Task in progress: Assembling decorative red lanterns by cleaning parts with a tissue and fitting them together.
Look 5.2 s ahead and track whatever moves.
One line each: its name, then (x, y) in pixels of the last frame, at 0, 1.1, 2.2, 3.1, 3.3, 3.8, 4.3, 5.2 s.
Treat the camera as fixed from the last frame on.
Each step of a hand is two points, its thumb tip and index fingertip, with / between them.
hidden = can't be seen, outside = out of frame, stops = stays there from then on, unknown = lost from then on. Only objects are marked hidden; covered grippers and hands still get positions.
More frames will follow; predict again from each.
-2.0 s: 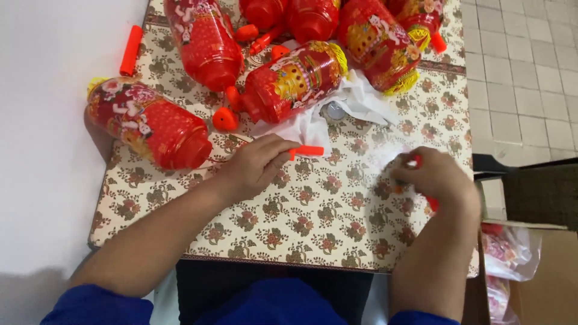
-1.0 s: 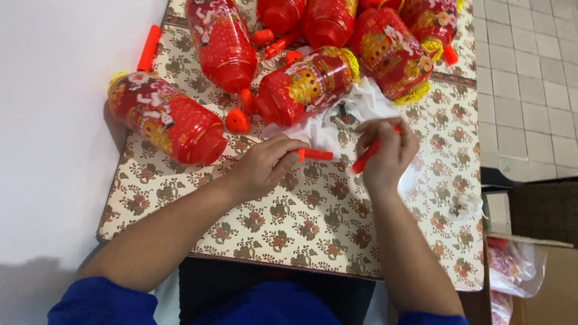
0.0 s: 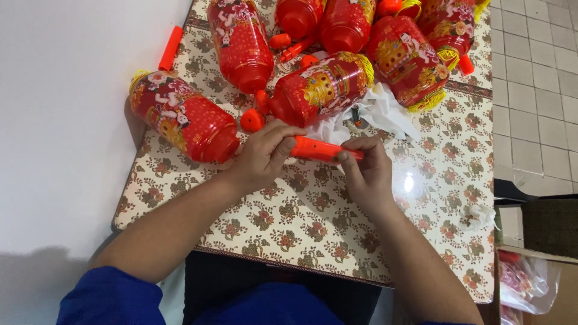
red plastic lantern handle stick: (323, 151) (323, 158) (320, 162) (320, 154) (309, 155) (298, 163) (331, 143) (352, 192)
red plastic tube: hidden hidden hidden hidden (309, 133) (305, 115) (159, 97) (317, 133)
white tissue: (325, 132) (325, 132) (325, 132) (325, 132) (325, 132) (325, 132) (325, 132) (322, 153)
red floral lantern: (184, 117) (184, 117) (184, 117) (184, 117) (184, 117) (184, 117) (150, 102) (179, 125)
left hand: (291, 141)/(305, 135) (308, 159)/(313, 146) (309, 166)/(315, 154) (305, 158)/(311, 147) (287, 137)/(292, 126) (273, 127)/(278, 116) (160, 130)/(171, 109) (284, 136)/(292, 131)
right hand: (343, 152)/(350, 147) (314, 176)/(326, 150) (322, 168)/(324, 163) (366, 148)/(339, 144) (351, 143)/(347, 135) (312, 174)/(314, 162) (351, 152)/(348, 144) (334, 174)/(331, 168)

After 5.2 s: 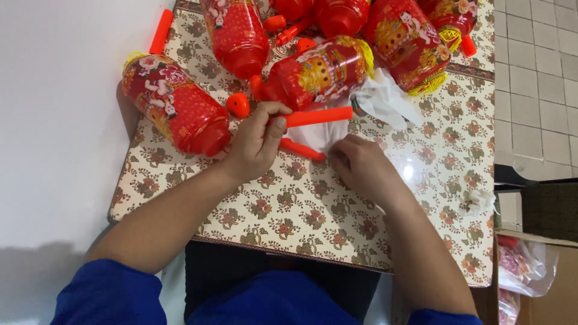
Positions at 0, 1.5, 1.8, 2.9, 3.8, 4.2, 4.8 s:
red plastic tube: (315, 116) (300, 153) hidden hidden hidden hidden hidden
white tissue: (320, 135) (337, 161) (316, 156) (320, 142) (319, 138) (319, 143) (315, 127)
left hand: (281, 120)/(289, 115) (300, 165)/(316, 147) (288, 128)/(296, 135) (291, 129)/(291, 108) (285, 119)/(290, 133) (306, 143)/(309, 166) (293, 127)/(292, 118)
right hand: (333, 160)/(330, 154) (381, 125)/(368, 130) (404, 135)/(345, 113) (349, 146)/(359, 112) (356, 132)/(347, 131) (335, 150)/(336, 146) (331, 139)/(365, 105)

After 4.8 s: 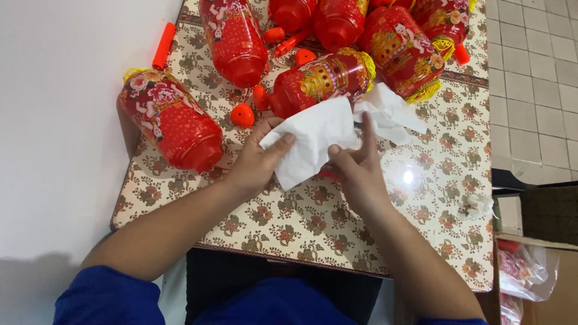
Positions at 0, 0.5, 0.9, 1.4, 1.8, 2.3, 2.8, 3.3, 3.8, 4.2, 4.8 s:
red plastic lantern handle stick: (329, 174) (329, 174) (329, 174) (329, 174) (329, 174) (329, 174) (329, 174) (329, 174) (329, 174) (324, 151) (310, 146)
red plastic tube: hidden hidden hidden hidden (304, 158) (309, 159) (313, 159) (311, 125) (311, 148) hidden hidden
white tissue: (312, 138) (327, 152) (317, 143) (320, 133) (318, 133) (317, 158) (384, 131) (385, 128) (378, 133) (378, 140) (332, 154)
left hand: (292, 136)/(290, 127) (285, 146)/(304, 118) (299, 149)/(293, 105) (299, 148)/(305, 131) (292, 144)/(299, 139) (292, 141)/(302, 131) (296, 153)/(304, 148) (286, 141)/(300, 123) (299, 157)/(308, 146) (303, 164)/(307, 156) (300, 160)/(300, 150)
right hand: (328, 148)/(361, 115) (350, 170)/(362, 121) (331, 163)/(366, 108) (326, 163)/(334, 134) (328, 163)/(333, 141) (328, 159)/(324, 144) (396, 123)/(397, 123) (401, 126)/(398, 125) (391, 129)/(388, 124) (386, 136)/(382, 128) (327, 152)/(326, 137)

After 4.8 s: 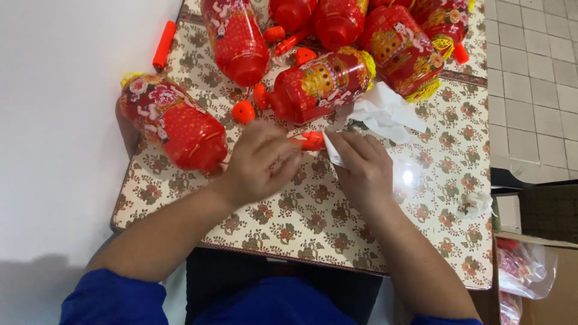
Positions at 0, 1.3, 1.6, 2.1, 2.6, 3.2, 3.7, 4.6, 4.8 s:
red plastic lantern handle stick: (313, 141) (280, 104) (285, 107) (290, 104) (298, 110) (312, 120) (307, 125) (314, 124) (314, 128)
white tissue: (334, 150) (316, 123) (310, 126) (321, 130) (316, 143) (326, 147) (325, 156) (334, 145) (330, 150)
red round lantern cap: hidden (258, 112) (264, 120) (266, 120) (268, 119) hidden hidden hidden hidden
left hand: (303, 155)/(303, 145) (279, 112)/(303, 105) (289, 133)/(306, 123) (272, 121)/(291, 112) (291, 127)/(306, 136) (311, 139)/(318, 128) (307, 140)/(307, 128) (302, 130)/(296, 123) (306, 137)/(300, 133)
right hand: (330, 147)/(329, 133) (317, 133)/(313, 120) (309, 137)/(308, 127) (323, 137)/(323, 125) (321, 142)/(317, 131) (332, 135)/(321, 129) (322, 142)/(320, 132) (329, 142)/(331, 129) (323, 144)/(325, 133)

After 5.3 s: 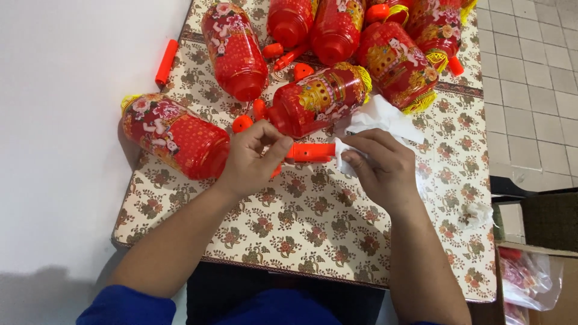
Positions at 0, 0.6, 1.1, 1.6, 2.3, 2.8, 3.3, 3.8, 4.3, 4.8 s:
red plastic lantern handle stick: (312, 151) (307, 150) (306, 150) (305, 155) (313, 155) (315, 155) (324, 154) (329, 146) (310, 148) (316, 158)
white tissue: (344, 155) (339, 134) (350, 121) (336, 135) (339, 139) (335, 143) (354, 133) (364, 125) (341, 159) (346, 164)
red round lantern cap: (275, 170) (265, 192) (267, 198) (267, 198) (267, 198) (267, 198) (267, 198) (267, 198) hidden hidden
left hand: (291, 143)/(290, 148) (288, 141)/(307, 146) (294, 139)/(315, 148) (296, 148)/(314, 144) (305, 161)/(321, 144) (301, 164)/(320, 146) (302, 164)/(321, 147) (300, 159)/(321, 143) (294, 154)/(304, 137) (296, 157)/(303, 152)
right hand: (345, 149)/(342, 140) (329, 154)/(330, 142) (341, 141)/(339, 129) (327, 151)/(324, 144) (326, 156)/(329, 149) (319, 161)/(330, 159) (361, 142)/(367, 136) (371, 132)/(364, 129) (344, 148)/(339, 146) (357, 157)/(348, 157)

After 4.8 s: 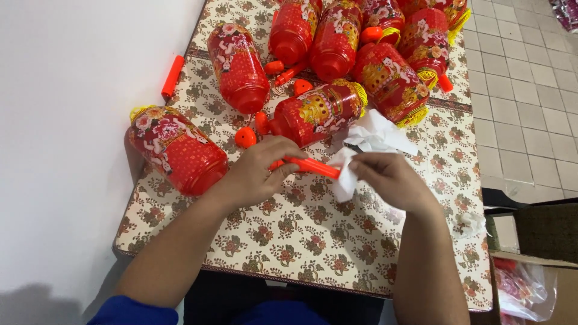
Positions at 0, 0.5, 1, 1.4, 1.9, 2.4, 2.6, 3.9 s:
red plastic lantern handle stick: (316, 167) (312, 178) (314, 168) (310, 177) (310, 170) (305, 172) (306, 170) (306, 179)
white tissue: (345, 173) (326, 190) (346, 189) (323, 188) (331, 184) (319, 175) (325, 175) (322, 187)
left hand: (298, 165)/(305, 161) (307, 180)/(316, 168) (298, 166)/(304, 156) (307, 180)/(313, 169) (304, 175)/(306, 164) (308, 180)/(307, 167) (306, 178)/(306, 163) (308, 178)/(312, 174)
right hand: (355, 166)/(347, 167) (325, 179)/(314, 180) (344, 180)/(334, 176) (323, 177)/(313, 174) (323, 180)/(317, 170) (313, 178)/(309, 166) (328, 173)/(316, 161) (315, 179)/(312, 172)

